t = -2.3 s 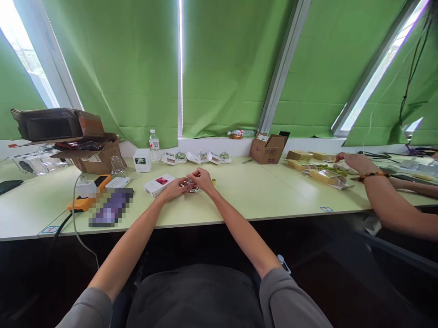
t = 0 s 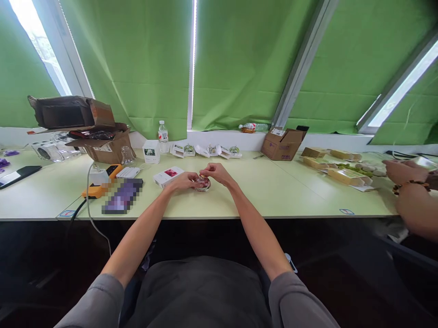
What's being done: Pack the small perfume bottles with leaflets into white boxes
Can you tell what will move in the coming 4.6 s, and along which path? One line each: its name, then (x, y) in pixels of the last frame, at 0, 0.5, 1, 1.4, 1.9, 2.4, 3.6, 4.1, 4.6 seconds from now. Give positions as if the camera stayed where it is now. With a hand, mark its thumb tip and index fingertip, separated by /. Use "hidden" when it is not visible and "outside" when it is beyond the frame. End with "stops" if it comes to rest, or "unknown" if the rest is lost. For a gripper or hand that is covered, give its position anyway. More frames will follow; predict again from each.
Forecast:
gold perfume cap: (225, 176) (225, 176) (225, 176) (225, 176) (225, 176) (219, 171) (211, 168) (204, 173) (205, 173)
right hand: (202, 173)/(207, 174) (203, 173)/(205, 175) (201, 174)/(208, 175) (205, 165)/(205, 174) (222, 164)/(222, 168) (219, 171)/(219, 168) (203, 172)/(203, 170) (205, 168)/(203, 170) (205, 168)/(204, 172)

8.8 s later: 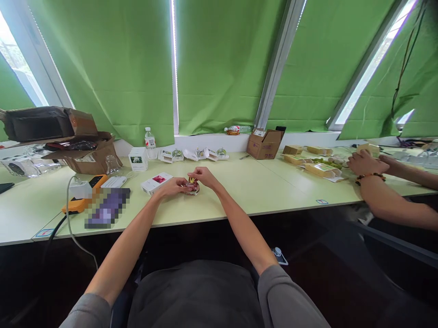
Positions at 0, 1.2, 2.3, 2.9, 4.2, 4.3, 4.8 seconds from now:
small round glass perfume bottle with pink contents: hidden (192, 187) (193, 184) (199, 178) (209, 174) stops
gold perfume cap: (191, 180) (191, 179) (194, 175) (200, 169) (211, 166) stops
right hand: (188, 176)/(196, 178) (190, 175)/(193, 178) (196, 185)/(194, 182) (198, 177)/(202, 179) (212, 173)/(212, 173) stops

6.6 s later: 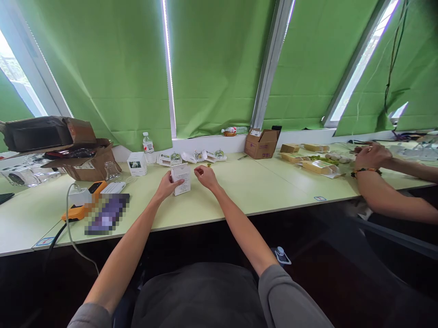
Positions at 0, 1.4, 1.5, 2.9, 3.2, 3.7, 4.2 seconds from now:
left hand: (184, 181)/(180, 174) (183, 178)/(176, 168) (182, 178)/(176, 169) (171, 171)/(178, 174) (173, 172)/(178, 172) (174, 177)/(179, 172) (175, 177)/(178, 171)

